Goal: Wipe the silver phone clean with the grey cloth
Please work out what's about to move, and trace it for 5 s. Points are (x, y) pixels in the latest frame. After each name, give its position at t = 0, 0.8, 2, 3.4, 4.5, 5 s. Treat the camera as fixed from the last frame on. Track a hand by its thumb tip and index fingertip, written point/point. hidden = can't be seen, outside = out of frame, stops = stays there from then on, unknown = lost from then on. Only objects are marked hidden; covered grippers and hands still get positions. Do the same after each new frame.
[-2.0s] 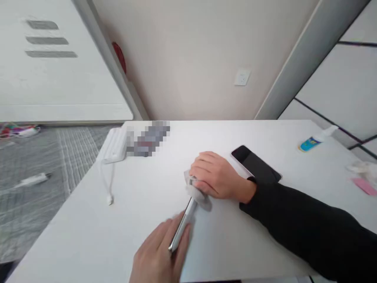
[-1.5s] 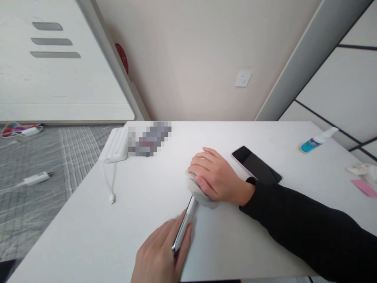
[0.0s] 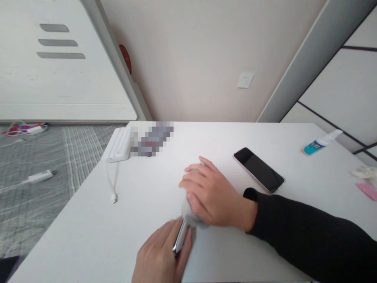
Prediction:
grey cloth: (191, 213) (198, 194) (172, 254) (177, 226) (169, 247) (178, 235)
silver phone: (187, 218) (187, 215) (188, 208) stops
left hand: (184, 231)/(183, 245) (186, 228)/(185, 239) (174, 240)/(180, 249) (182, 234)/(181, 246) (179, 235)/(179, 244) (179, 236)/(180, 248)
right hand: (186, 196)/(180, 193) (191, 178)/(185, 171) (166, 251)/(158, 209) (174, 223)/(169, 192) (172, 236)/(166, 208) (177, 228)/(169, 199)

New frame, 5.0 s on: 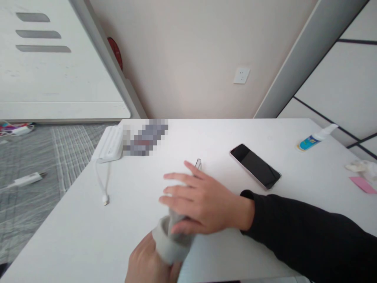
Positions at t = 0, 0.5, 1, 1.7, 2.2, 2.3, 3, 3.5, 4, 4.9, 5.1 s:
grey cloth: (174, 237) (180, 226) (183, 215) (182, 206) (176, 222) (157, 261) (189, 199) (189, 197) (193, 192) (185, 211) (184, 205)
silver phone: (183, 209) (182, 215) (182, 217) (182, 217) (184, 213) (185, 206) (182, 216) stops
left hand: (176, 237)/(176, 249) (179, 235)/(177, 246) (180, 233)/(179, 241) (181, 233)/(180, 242) (177, 236)/(177, 247) (174, 240)/(173, 248) (179, 231)/(180, 238) (179, 232)/(181, 238) (181, 230)/(181, 239) (178, 232)/(178, 246) (180, 232)/(180, 244)
right hand: (172, 230)/(164, 199) (174, 220)/(169, 191) (176, 209)/(170, 182) (176, 212)/(171, 183) (169, 233)/(165, 196) outside/(152, 226) (185, 185)/(175, 175) (185, 185)/(176, 174) (187, 180)/(177, 172) (182, 192)/(172, 184) (181, 195)/(171, 184)

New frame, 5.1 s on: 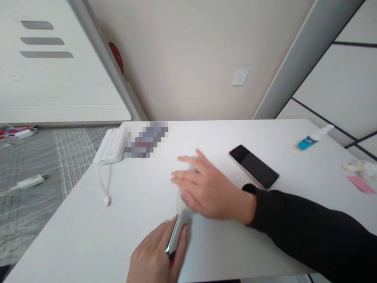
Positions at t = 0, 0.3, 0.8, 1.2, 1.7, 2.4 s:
grey cloth: (184, 204) (191, 197) (193, 193) (172, 243) (184, 219) (194, 188)
left hand: (180, 231)/(181, 242) (182, 229)/(182, 240) (181, 229)/(181, 240) (175, 235)/(177, 249) (179, 231)/(180, 241) (183, 228)/(184, 233)
right hand: (181, 195)/(172, 184) (186, 183)/(177, 176) (188, 177)/(179, 171) (172, 221)/(163, 205) (178, 200)/(172, 189) (187, 181)/(179, 176)

